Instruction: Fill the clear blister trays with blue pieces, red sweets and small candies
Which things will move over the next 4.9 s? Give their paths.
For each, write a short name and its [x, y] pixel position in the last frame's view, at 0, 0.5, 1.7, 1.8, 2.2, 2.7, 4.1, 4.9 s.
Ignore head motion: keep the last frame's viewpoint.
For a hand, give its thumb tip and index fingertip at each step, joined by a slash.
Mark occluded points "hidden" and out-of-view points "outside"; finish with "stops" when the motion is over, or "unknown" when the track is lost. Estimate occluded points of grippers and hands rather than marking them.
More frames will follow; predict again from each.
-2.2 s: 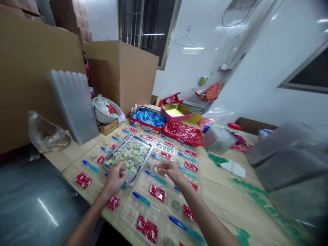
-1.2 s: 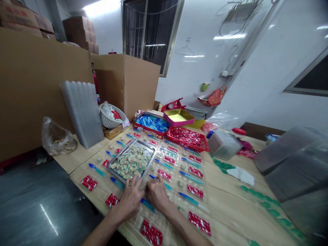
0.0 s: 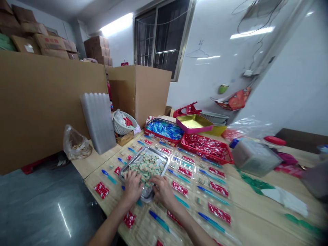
small stack of pale green candies: hidden hidden [143, 177] [143, 178] [142, 179] [143, 180] [144, 187] [145, 190]
left hand: [141, 183]/[142, 181] [141, 182]/[143, 180] [141, 181]/[143, 178] [141, 180]/[141, 178] [142, 179]/[141, 177] [142, 180]/[139, 178] [139, 191]/[144, 188] [140, 195]/[144, 192]
right hand: [155, 186]/[149, 185] [147, 178]/[144, 181] [146, 180]/[143, 178] [145, 180]/[144, 178] [145, 181]/[145, 179] [144, 184]/[146, 179] [152, 193]/[145, 188] [150, 194]/[146, 192]

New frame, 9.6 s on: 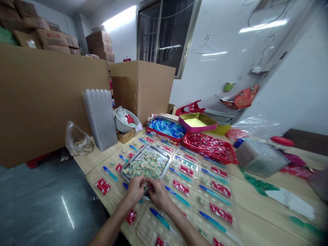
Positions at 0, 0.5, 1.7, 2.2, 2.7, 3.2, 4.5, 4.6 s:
small stack of pale green candies: [146, 184] [146, 185] [147, 186] [143, 185] [174, 185] [183, 226] [143, 233] [142, 233]
left hand: [142, 186]/[146, 184] [142, 191]/[147, 185] [141, 191]/[146, 188] [141, 189]/[146, 181] [144, 187]/[142, 177] [141, 182]/[140, 178] [134, 241]/[140, 242] [134, 242]/[140, 242]
right hand: [152, 192]/[146, 187] [151, 191]/[145, 186] [152, 187]/[147, 186] [147, 192]/[144, 188] [174, 189]/[173, 188] [187, 231]/[186, 226] [149, 232]/[145, 236] [150, 232]/[146, 238]

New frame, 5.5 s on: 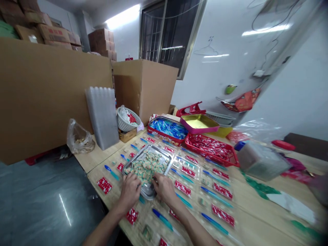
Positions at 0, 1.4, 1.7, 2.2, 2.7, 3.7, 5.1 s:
small stack of pale green candies: hidden [151, 181] [151, 182] [149, 181] [146, 184] [150, 186] [146, 186]
left hand: [140, 186]/[142, 188] [145, 187]/[147, 185] [144, 185]/[146, 181] [142, 184]/[145, 182] [144, 189]/[146, 189] [141, 187]/[142, 188] [142, 192]/[146, 187]
right hand: [155, 181]/[153, 181] [155, 184]/[152, 183] [155, 184]/[152, 182] [154, 187]/[149, 184] [152, 191]/[145, 184] [154, 188]/[149, 186] [150, 194]/[148, 193]

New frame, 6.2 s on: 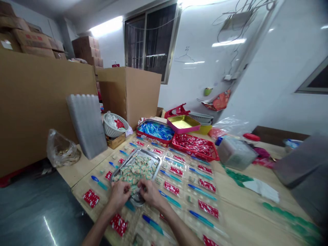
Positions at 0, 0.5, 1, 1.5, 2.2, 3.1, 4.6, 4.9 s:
small stack of pale green candies: [138, 187] [138, 190] [137, 195] [139, 192] [138, 191] [103, 207] hidden hidden
left hand: [129, 192]/[131, 192] [133, 195]/[134, 196] [134, 198]/[138, 194] [133, 198]/[136, 194] [135, 196]/[137, 195] [80, 195]/[93, 197] [124, 190]/[126, 190] [127, 190]/[129, 191]
right hand: [143, 192]/[138, 190] [141, 190]/[136, 192] [145, 196]/[138, 194] [144, 198]/[138, 195] [143, 194]/[138, 193] [109, 204]/[106, 206] [134, 191]/[133, 188] [137, 193]/[134, 189]

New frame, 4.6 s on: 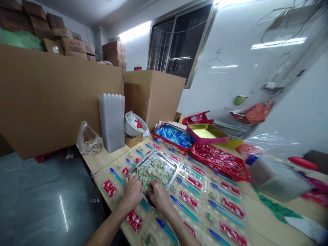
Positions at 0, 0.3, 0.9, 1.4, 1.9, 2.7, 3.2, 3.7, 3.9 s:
left hand: [140, 187]/[141, 188] [143, 189]/[144, 189] [144, 192]/[149, 192] [145, 191]/[149, 192] [144, 186]/[148, 187] [147, 195]/[152, 193] [148, 190]/[150, 191] [146, 194]/[148, 195] [142, 191]/[145, 192]
right hand: [149, 191]/[149, 188] [152, 194]/[150, 189] [156, 198]/[152, 194] stops

